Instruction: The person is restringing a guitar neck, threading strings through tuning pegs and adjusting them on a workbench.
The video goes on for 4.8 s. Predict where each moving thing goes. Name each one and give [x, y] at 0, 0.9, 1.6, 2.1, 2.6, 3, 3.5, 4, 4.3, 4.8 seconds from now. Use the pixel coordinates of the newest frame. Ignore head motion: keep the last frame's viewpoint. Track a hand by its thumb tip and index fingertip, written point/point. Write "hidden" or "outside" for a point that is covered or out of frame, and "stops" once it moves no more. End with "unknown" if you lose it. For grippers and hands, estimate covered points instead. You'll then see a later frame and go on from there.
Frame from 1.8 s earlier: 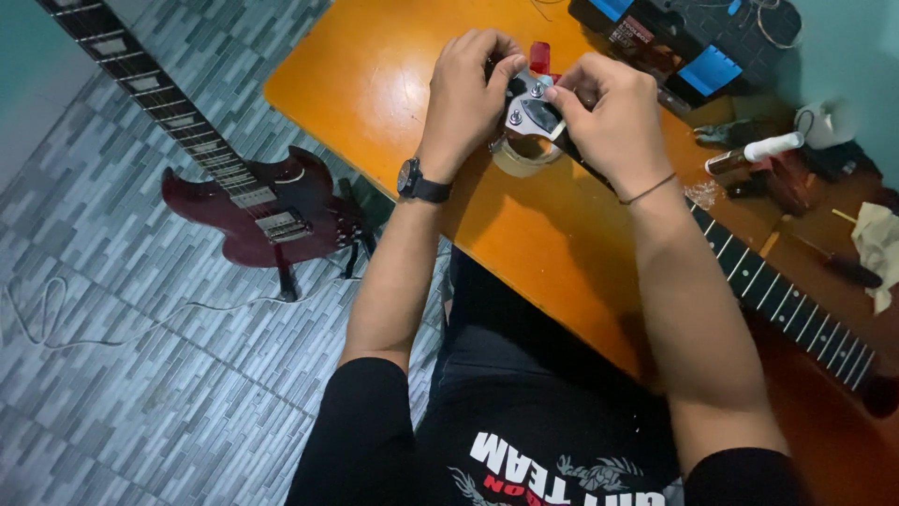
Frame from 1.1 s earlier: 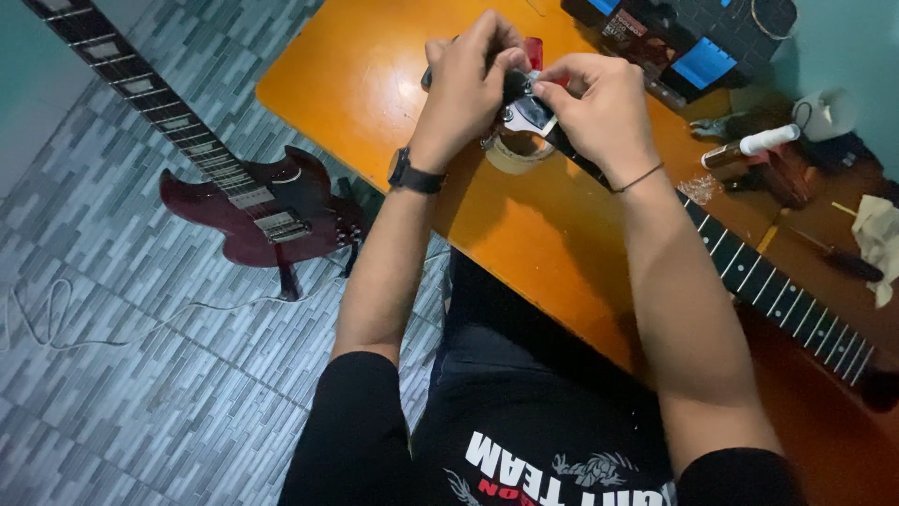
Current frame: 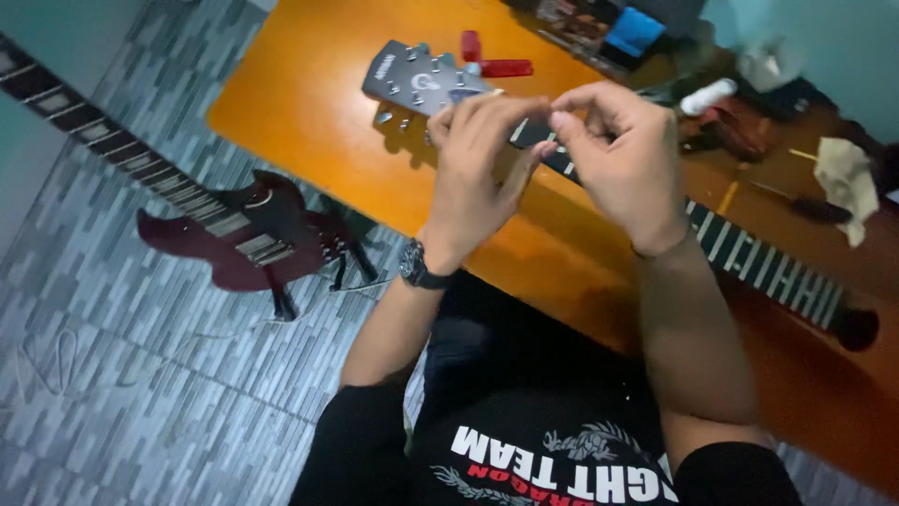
thin metal guitar string: [549, 110] [745, 237] hidden hidden hidden hidden hidden hidden hidden hidden
black-handled screwdriver: hidden [894, 237] [816, 201] outside outside outside outside outside stops
left hand: [545, 136]/[545, 109] [475, 50]/[493, 54] [466, 23]/[493, 32] [633, 75]/[667, 70] outside outside outside outside outside outside
right hand: [556, 113]/[552, 114] outside [840, 213]/[840, 191] unknown

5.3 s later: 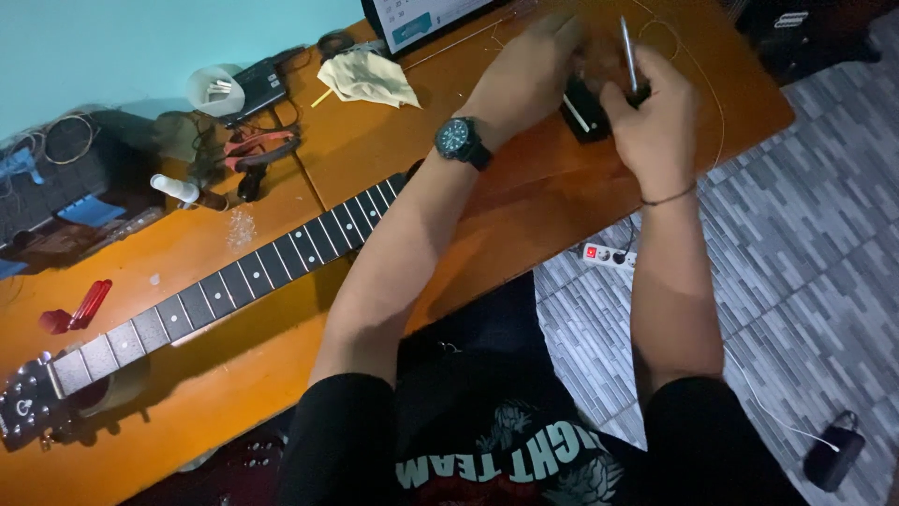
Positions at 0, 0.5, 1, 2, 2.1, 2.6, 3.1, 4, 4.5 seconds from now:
thin metal guitar string: hidden hidden [178, 258] [192, 262] [186, 271] [295, 385] [316, 411] [339, 404] [348, 395]
black-handled screwdriver: [632, 67] [506, 86] [435, 102] [348, 121] stops
left hand: [575, 61]/[579, 61] [366, 138]/[369, 138] [152, 263]/[144, 271] [185, 310]/[148, 306] [195, 327]/[142, 320] [275, 394]/[276, 397] [324, 416]/[322, 404] [344, 411]/[343, 404] [350, 406]/[345, 389]
right hand: [611, 86]/[603, 66] [460, 85]/[461, 83] [201, 78]/[221, 57] [173, 118]/[162, 120] [193, 183]/[174, 186] [304, 376]/[286, 371] [315, 409]/[312, 417] [346, 403]/[346, 403] [351, 395]/[352, 381]

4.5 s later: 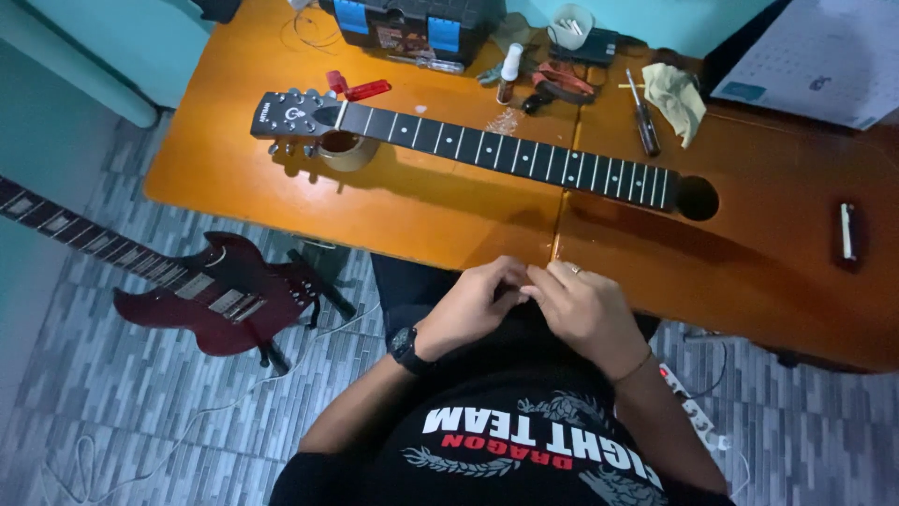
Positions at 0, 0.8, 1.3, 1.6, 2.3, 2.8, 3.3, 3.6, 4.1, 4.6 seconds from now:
thin metal guitar string: [527, 285] [572, 291] [545, 275] [535, 269] [571, 271] [555, 300] [545, 283] [536, 276] [556, 275] [541, 272]
left hand: [527, 293]/[532, 279] [546, 291]/[565, 306] [521, 247]/[529, 258] [541, 266]/[544, 269] [526, 285]/[541, 300] [536, 259]/[545, 273] [530, 266]/[543, 281] [505, 242]/[518, 246] [554, 287]/[555, 280] [513, 269]/[524, 264]
right hand: [529, 287]/[530, 280] [580, 278]/[583, 284] [570, 265]/[567, 240] [544, 292]/[549, 289] [619, 254]/[616, 244] [685, 361]/[666, 343] [566, 272]/[560, 258] [560, 277]/[553, 274] [537, 306]/[547, 309] [570, 269]/[575, 268]

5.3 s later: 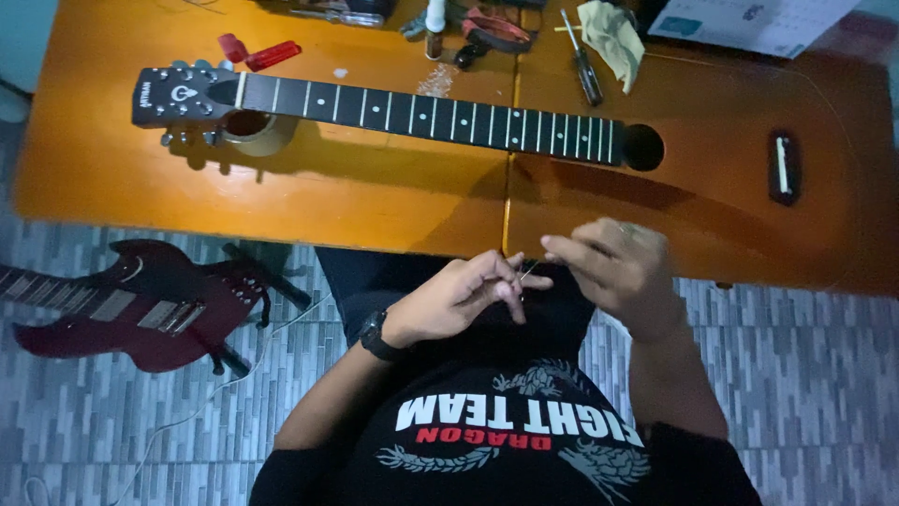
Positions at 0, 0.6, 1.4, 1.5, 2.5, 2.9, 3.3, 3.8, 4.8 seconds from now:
thin metal guitar string: [524, 274] [498, 253] [502, 251] [498, 262] [500, 253] [498, 255] [505, 239] [495, 234] [500, 253]
left hand: [510, 288]/[515, 295] [490, 267]/[495, 266] [501, 250]/[498, 245] [497, 261]/[494, 257] [495, 254]/[505, 256] [489, 255]/[500, 260] [488, 246]/[500, 244] [488, 240]/[495, 237] [498, 256]/[500, 257]
right hand: [559, 249]/[549, 246] [507, 232]/[512, 252] [494, 268]/[504, 274] [505, 273]/[506, 276] [507, 250]/[494, 233] [513, 253]/[500, 238] [515, 245]/[512, 229] [507, 237]/[495, 227] [503, 250]/[497, 245]

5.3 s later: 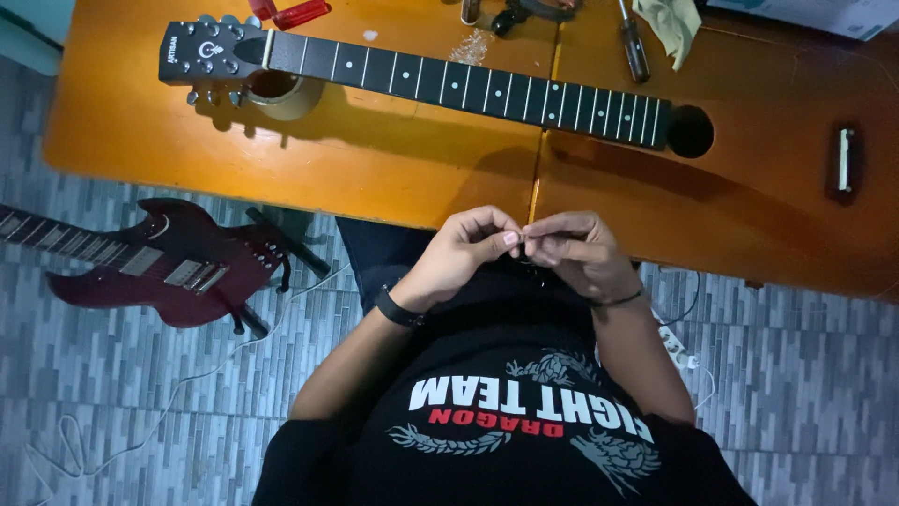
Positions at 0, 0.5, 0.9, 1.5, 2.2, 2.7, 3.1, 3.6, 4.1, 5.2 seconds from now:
thin metal guitar string: [521, 239] [518, 221] [530, 228] [521, 246] [508, 221] [536, 243] [553, 227] [552, 247] [544, 212] [471, 171]
left hand: [523, 235]/[526, 238] [522, 221]/[525, 221] [525, 224]/[521, 222] [522, 232]/[525, 220] [500, 215]/[495, 226] [535, 261]/[534, 255] [532, 253]/[552, 235] [542, 269]/[552, 261] [544, 234]/[534, 232] [462, 178]/[461, 173]
right hand: [539, 244]/[527, 230] [539, 226]/[518, 211] [539, 214]/[537, 215] [549, 211]/[544, 217] [525, 216]/[522, 222] [552, 210]/[548, 213] [573, 197]/[570, 202] [570, 192]/[565, 196] [564, 192]/[561, 196] [493, 191]/[502, 151]

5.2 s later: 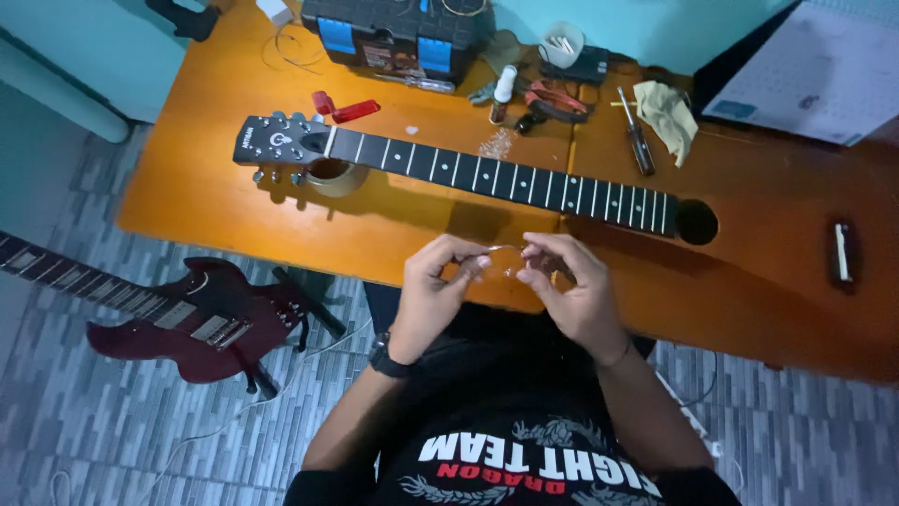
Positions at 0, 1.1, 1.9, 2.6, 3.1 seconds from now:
thin metal guitar string: [503, 256] hidden [306, 45] [306, 45] hidden
left hand: [492, 259]/[492, 255] outside/[333, 3] [473, 262]/[467, 268] [494, 210]/[481, 157] [390, 190]/[366, 144]
right hand: [519, 271]/[528, 237] [514, 272]/[504, 260] [557, 262]/[556, 245] [580, 228]/[617, 183] [622, 239]/[656, 194]

